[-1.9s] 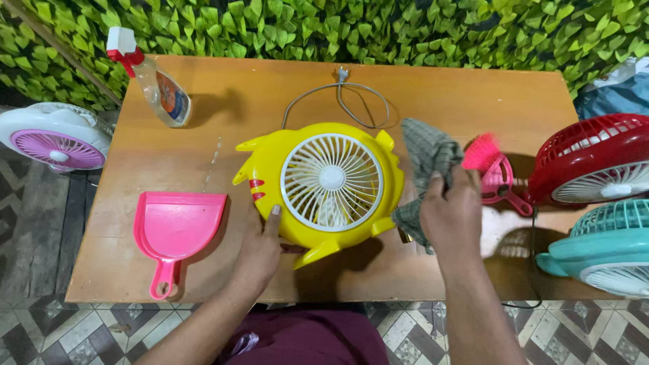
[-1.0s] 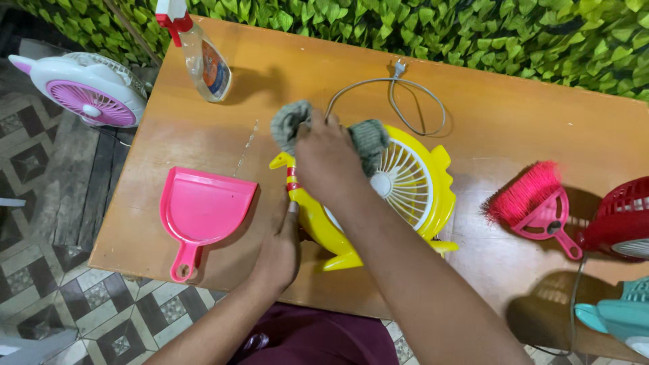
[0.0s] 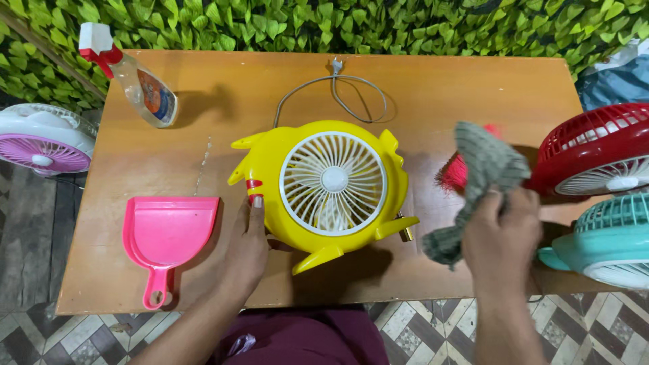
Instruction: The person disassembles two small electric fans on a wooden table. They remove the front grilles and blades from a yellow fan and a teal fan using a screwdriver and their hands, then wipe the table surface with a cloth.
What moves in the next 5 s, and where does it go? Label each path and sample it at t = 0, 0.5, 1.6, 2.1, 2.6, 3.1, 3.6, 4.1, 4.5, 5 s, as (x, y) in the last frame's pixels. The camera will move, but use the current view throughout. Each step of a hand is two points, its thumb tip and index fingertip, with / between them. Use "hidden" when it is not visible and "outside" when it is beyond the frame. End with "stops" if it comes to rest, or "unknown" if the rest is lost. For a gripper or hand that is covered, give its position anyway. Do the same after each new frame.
yellow fan: (327, 187) (320, 189) (257, 197) (227, 229) (238, 214) (240, 211) (245, 207) (253, 210) (245, 220) (265, 226)
gray-green checked cloth: (479, 182) (410, 180) (212, 280) (186, 168) (306, 187) (229, 197) (245, 207) (324, 217) (229, 172) (281, 156)
left hand: (259, 200)/(252, 192) (256, 195)/(261, 192) (238, 287)/(231, 254) (204, 248)/(210, 241) (192, 257)/(202, 248) (197, 250)/(207, 246) (204, 245)/(216, 244) (206, 248)/(215, 244) (200, 260)/(207, 251) (217, 263)/(229, 260)
right hand: (494, 195)/(493, 196) (399, 169)/(402, 193) (199, 293)/(220, 278) (214, 165)/(232, 151) (324, 187)/(331, 187) (256, 221)/(275, 201) (264, 224)/(288, 208) (332, 219)/(347, 213) (175, 217)/(180, 198) (312, 141)/(319, 137)

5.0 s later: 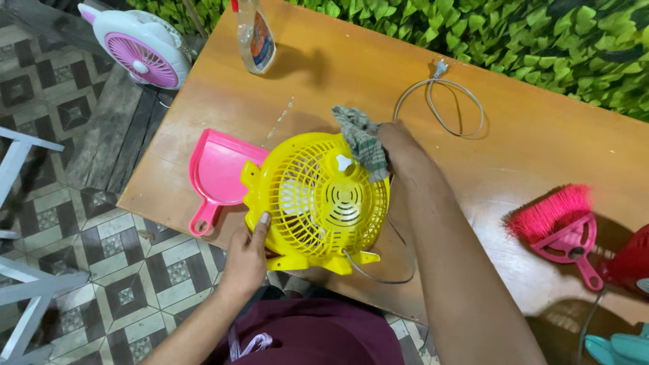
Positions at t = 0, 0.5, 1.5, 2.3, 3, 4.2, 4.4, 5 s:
yellow fan: (316, 200) (318, 182) (330, 184) (327, 192) (268, 202) (170, 165) (140, 100) (203, 209)
gray-green checked cloth: (363, 140) (444, 211) (536, 287) (512, 307) stops
left hand: (264, 218)/(273, 219) (262, 207)/(277, 211) (276, 215)/(293, 209) (295, 140)/(296, 154) (247, 140)/(262, 155) (126, 176)/(158, 164) (68, 165)/(104, 134) (110, 184)/(144, 189)
right hand: (387, 135)/(393, 134) (467, 219)/(477, 203) (520, 300)/(567, 299) (411, 267)/(413, 255) (466, 181)/(472, 167) (337, 175)/(337, 191) (279, 289)/(282, 276) (361, 189)/(352, 180)

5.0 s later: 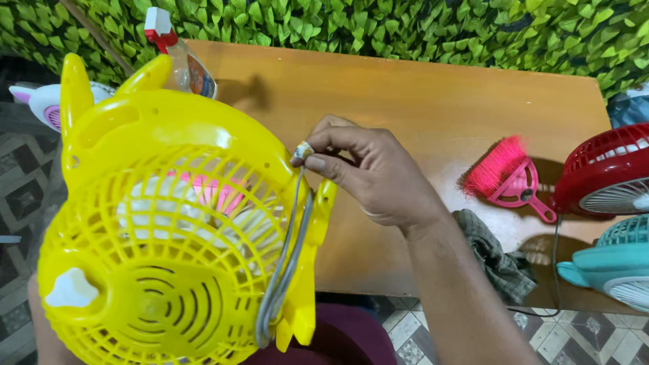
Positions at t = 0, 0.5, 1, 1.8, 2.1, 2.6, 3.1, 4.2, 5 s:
yellow fan: (177, 233) (173, 244) (158, 233) outside outside (27, 193) (58, 179) (72, 161) (72, 161)
gray-green checked cloth: (495, 259) (495, 259) (495, 259) (495, 259) (495, 259) (495, 259) (495, 259) (495, 259) (475, 222)
left hand: (80, 227)/(115, 228) (56, 248)/(92, 245) (56, 290)/(87, 283) outside outside outside/(1, 205) (46, 175)/(57, 188) (234, 250)/(229, 225) (177, 246)/(155, 236)
right hand: (304, 165)/(296, 160) (292, 180)/(292, 177) (176, 358)/(214, 258) (269, 261)/(271, 227) (313, 247)/(318, 229) (285, 247)/(294, 228) (285, 243)/(294, 222) (341, 246)/(353, 229) (477, 232)/(498, 216)

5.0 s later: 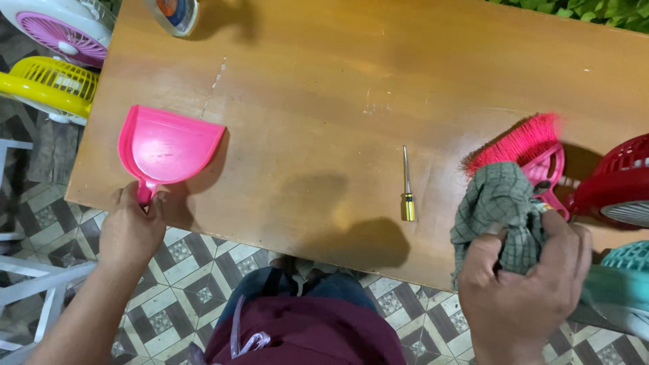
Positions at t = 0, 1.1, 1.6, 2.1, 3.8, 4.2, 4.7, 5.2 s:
gray-green checked cloth: (499, 218) (253, 160) (257, 151) outside (444, 1) (472, 99) (420, 120) (466, 227)
pink dustpan: (167, 147) (116, 145) (130, 150) stops
yellow and black screwdriver: (408, 198) (408, 198) (408, 198) (408, 198) (408, 198) (414, 181) (333, 189) (182, 305)
left hand: (160, 195)/(139, 181) (100, 194)/(75, 179) (217, 188)/(188, 153) (237, 195)/(207, 168) (230, 193)/(210, 163) (387, 216)/(408, 196) (316, 208)/(322, 191) (183, 313)/(180, 301)
right hand: (497, 237)/(532, 222) (276, 170)/(255, 145) (271, 165)/(243, 152) (321, 13)/outside (448, 29)/(449, 4) (470, 121)/(486, 101) (415, 157)/(409, 123) (447, 245)/(466, 225)

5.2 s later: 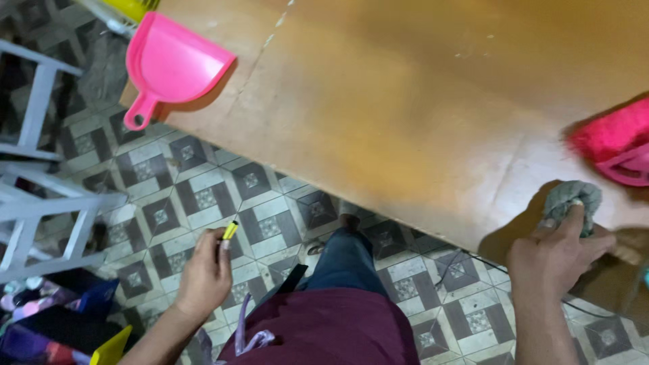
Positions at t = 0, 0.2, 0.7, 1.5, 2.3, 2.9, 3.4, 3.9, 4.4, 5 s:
gray-green checked cloth: (570, 205) (414, 174) (399, 95) (250, 230) (282, 144) (409, 192) (512, 198) outside (645, 246) (645, 246)
yellow and black screwdriver: (227, 235) (226, 259) (190, 288) (204, 268) (227, 176) (383, 136) (407, 158) (471, 183) (540, 185) (525, 196)
left hand: (227, 245)/(224, 234) (224, 267)/(222, 255) (197, 296)/(194, 286) (204, 277)/(203, 266) (233, 192)/(232, 185) (374, 148)/(375, 133) (397, 167)/(410, 150) (452, 191)/(471, 174) (543, 197)/(556, 169) outside
right hand: (537, 224)/(568, 202) (409, 210)/(417, 176) (384, 132)/(392, 91) (291, 218)/(268, 196) (298, 170)/(269, 152) (421, 219)/(407, 194) (498, 232)/(506, 208) (636, 226)/outside outside outside

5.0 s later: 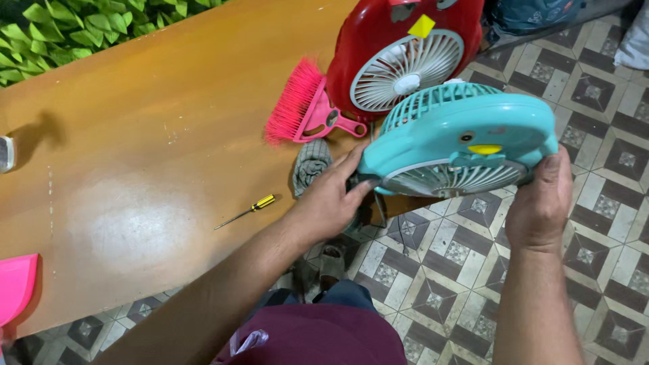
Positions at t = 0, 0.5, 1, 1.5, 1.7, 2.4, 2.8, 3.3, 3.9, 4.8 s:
teal penguin fan: (458, 144) (442, 175) (0, 257) outside outside (65, 206) (42, 204) stops
left hand: (373, 186)/(366, 142) (286, 245)/(292, 214) outside outside outside (11, 265)/outside (5, 278)/outside (102, 278)/(99, 269) (136, 360)/(138, 343) (56, 339)/(89, 301)
right hand: (558, 155)/(528, 138) (540, 201)/(551, 182) (84, 261)/(152, 227) (49, 232)/(76, 197) (70, 232)/(87, 196) (325, 193)/(340, 183) (410, 185)/(435, 175) (448, 180)/(459, 180) (212, 341)/(207, 309) (107, 298)/(137, 284)

